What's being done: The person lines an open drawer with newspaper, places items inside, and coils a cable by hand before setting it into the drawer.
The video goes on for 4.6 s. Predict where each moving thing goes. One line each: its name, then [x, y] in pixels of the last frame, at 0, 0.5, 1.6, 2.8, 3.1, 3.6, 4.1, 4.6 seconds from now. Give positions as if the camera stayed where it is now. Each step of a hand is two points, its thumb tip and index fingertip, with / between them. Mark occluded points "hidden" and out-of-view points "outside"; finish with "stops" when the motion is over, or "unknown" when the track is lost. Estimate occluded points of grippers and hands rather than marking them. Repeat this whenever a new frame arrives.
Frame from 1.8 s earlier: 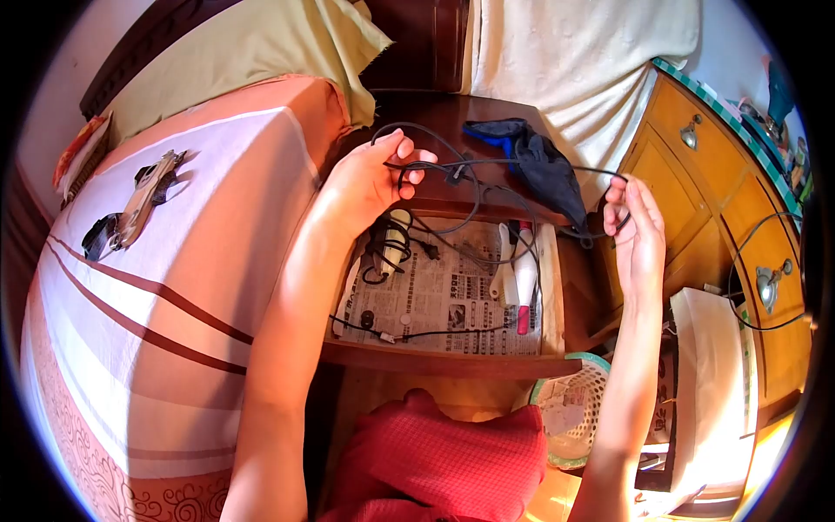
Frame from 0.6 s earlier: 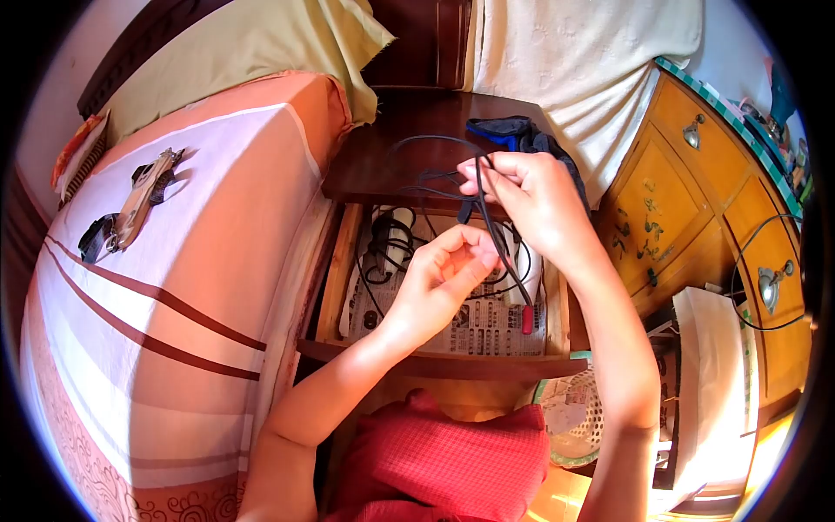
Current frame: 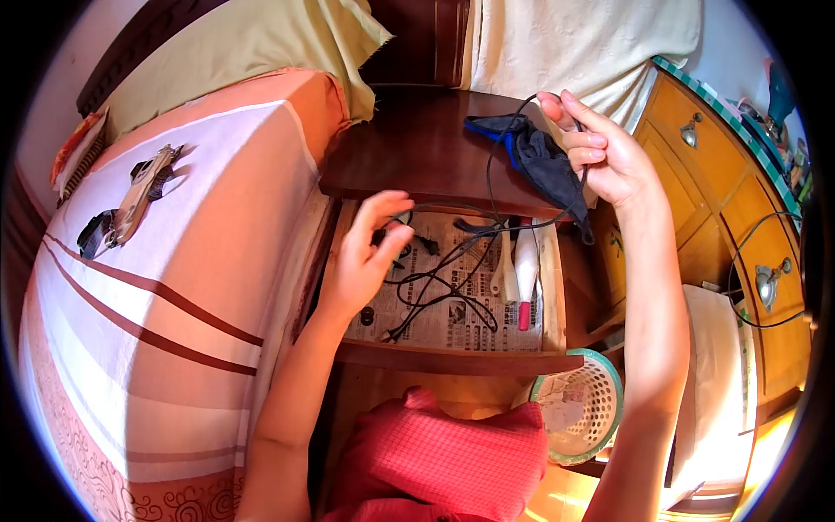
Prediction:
black cable: [493, 228] [497, 241] [436, 243] [412, 220] [416, 219] [421, 222] [438, 223] [453, 255]
large metal paper clip: [473, 250] [473, 250] [473, 250] hidden hidden hidden hidden [506, 264]
left hand: [409, 231]/[400, 195] [469, 267]/[481, 262] [374, 212]/[382, 220] [318, 153]/[334, 156] [324, 160]/[341, 168] [375, 138]/[426, 149] [319, 128]/[338, 113] [457, 208]/[466, 216]
right hand: [571, 94]/[547, 99] [595, 72]/[568, 64] [572, 135]/[561, 126] [556, 116]/[531, 118] [591, 89]/[560, 84] [454, 168]/[449, 167] [504, 206]/[495, 190] [501, 215]/[498, 202]

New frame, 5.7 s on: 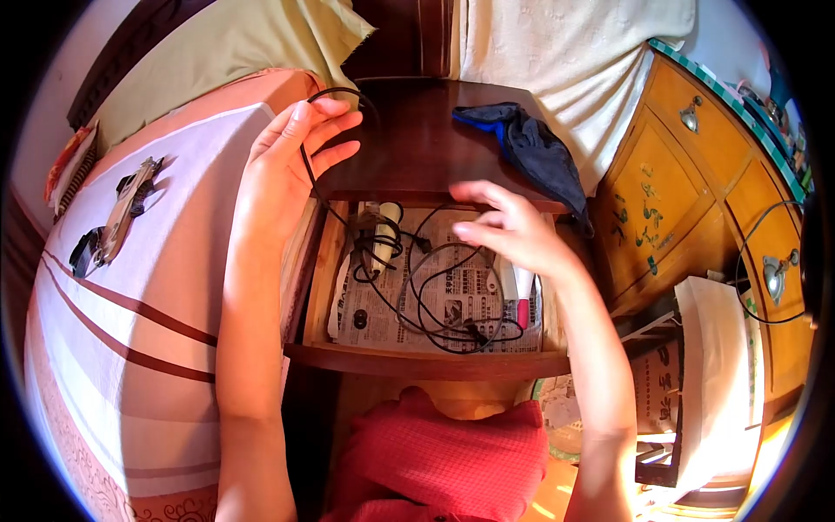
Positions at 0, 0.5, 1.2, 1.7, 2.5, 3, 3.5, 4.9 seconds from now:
black cable: [411, 268] [406, 260] [408, 264] [421, 275] [421, 274] [421, 266] [423, 245] [418, 236]
left hand: [298, 104]/[332, 107] [204, 115]/[228, 115] [277, 124]/[309, 132] [409, 190]/[418, 187] [411, 200]/[413, 190] [394, 204]/[399, 179] [396, 206]/[400, 201] [406, 198]/[412, 197]
right hand: [460, 229]/[455, 193] [486, 176]/[474, 163] [420, 208]/[410, 208] [442, 174]/[447, 175] [425, 205]/[428, 191] [450, 195]/[459, 172] [450, 186]/[455, 185] [459, 198]/[449, 203]

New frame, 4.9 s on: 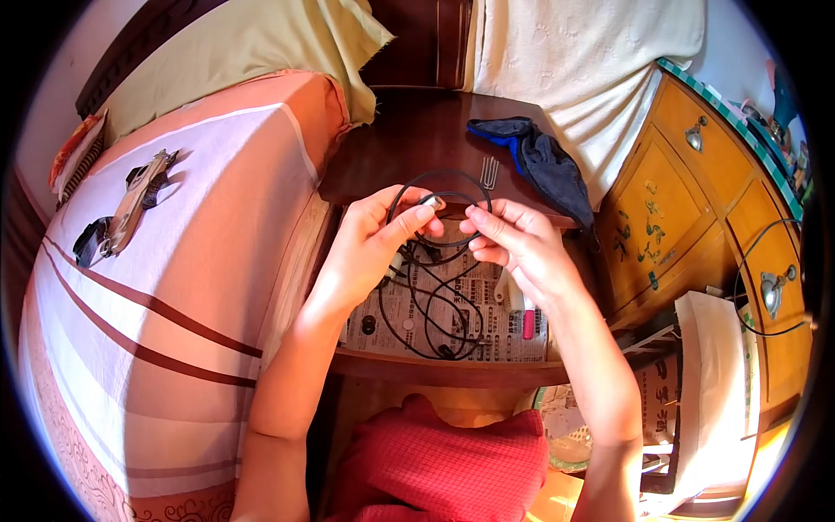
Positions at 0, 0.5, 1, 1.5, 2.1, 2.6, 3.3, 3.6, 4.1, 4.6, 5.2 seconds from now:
black cable: [438, 245] [434, 262] [444, 256] [449, 243] [444, 232] [444, 211] [416, 212] [416, 216] [434, 220] [522, 239] [578, 210]
left hand: [430, 207]/[435, 207] [437, 237]/[434, 196] [433, 219]/[428, 239] [413, 197]/[427, 224] [424, 182]/[434, 209] [385, 176]/[420, 190] [345, 166]/[366, 180] [356, 184]/[377, 197] [371, 219]/[401, 215] [418, 195]/[463, 255] [391, 276]/[384, 254]
right hand: [479, 210]/[469, 215] [473, 250]/[464, 227] [466, 230]/[476, 224] [480, 196]/[480, 204] [465, 224]/[452, 228] [444, 227]/[432, 226] [427, 271]/[405, 264] [452, 227]/[428, 216] [472, 191]/[458, 216] [536, 181]/[541, 213] [596, 158]/[588, 180]

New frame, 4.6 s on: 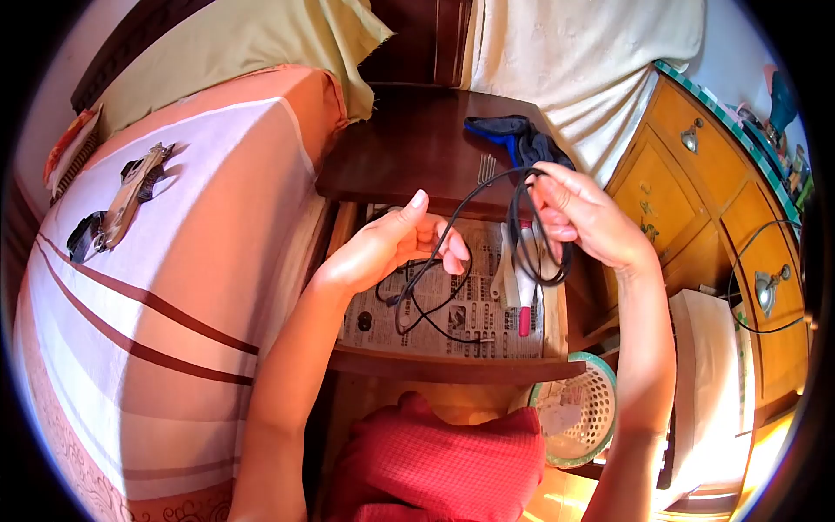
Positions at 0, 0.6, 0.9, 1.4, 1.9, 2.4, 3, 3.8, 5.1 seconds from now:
black cable: [522, 235] [576, 207] [511, 239] [502, 192] [449, 194] [406, 175] [430, 216] [441, 235] [367, 158]
left hand: [419, 190]/[463, 250] [389, 271]/[382, 250] [493, 241]/[493, 175] [475, 191]/[484, 223] [391, 159]/[418, 198] [336, 129]/[363, 171] [414, 156]/[408, 183] [464, 263]/[444, 259] [327, 115]/[335, 148]
right hand: [537, 178]/[542, 209] [596, 157]/[587, 177] [527, 203]/[539, 204] [548, 176]/[522, 190] [495, 203]/[465, 199] [463, 229]/[458, 208] [459, 264]/[452, 264] [464, 231]/[456, 231] [525, 271]/[515, 238]

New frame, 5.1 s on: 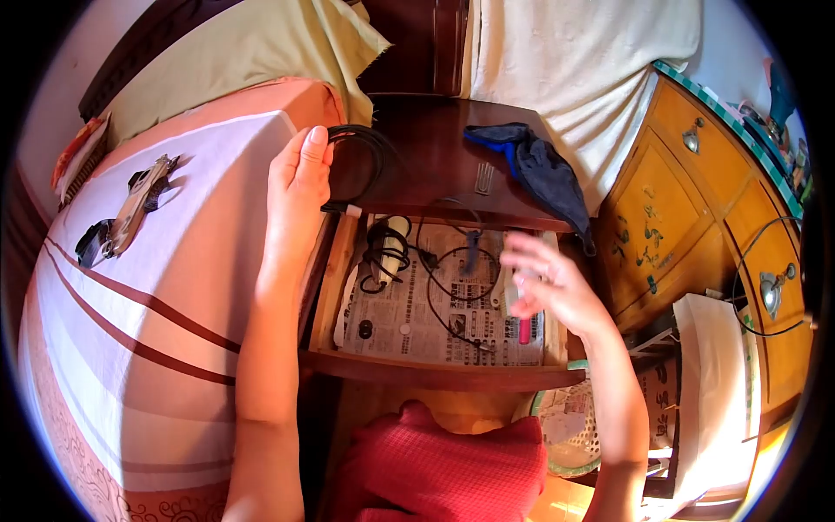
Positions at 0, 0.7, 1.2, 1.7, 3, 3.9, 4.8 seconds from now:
black cable: [359, 170] [377, 168] [370, 159] [398, 173] [424, 173] [385, 177] [447, 244]
left hand: [319, 129]/[328, 160] [327, 115]/[333, 157] [312, 109]/[329, 142] [338, 123]/[355, 159] [437, 227]/[433, 204] [326, 151]/[340, 183] [457, 289]/[444, 282]
right hand: [520, 279]/[511, 245] [518, 264]/[480, 225] [486, 305]/[478, 283] [431, 231]/[425, 212] [449, 196]/[454, 201] [430, 249]/[430, 240] [478, 222]/[474, 201]

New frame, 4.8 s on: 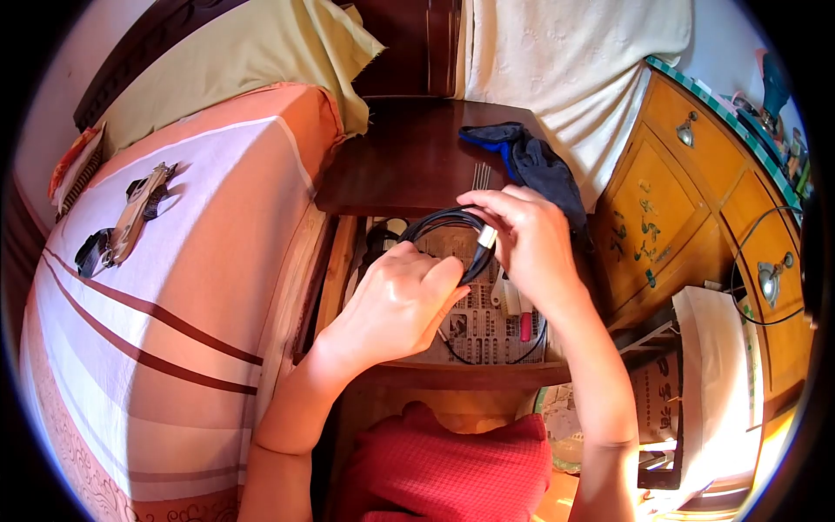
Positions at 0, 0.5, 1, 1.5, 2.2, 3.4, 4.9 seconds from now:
black cable: [447, 244] [434, 222] [422, 216] [457, 208] [446, 264] [508, 175] [447, 255]
left hand: [459, 289]/[446, 282] [442, 268]/[441, 273] [445, 258]/[448, 257] [463, 249]/[458, 200] [459, 218]/[445, 231] [466, 254]/[466, 261] [437, 222]/[444, 229]
right hand: [477, 221]/[472, 201] [500, 215]/[489, 216] [467, 212]/[456, 210] [476, 206]/[474, 191] [467, 235]/[456, 202] [543, 147]/[524, 163] [465, 233]/[466, 236]

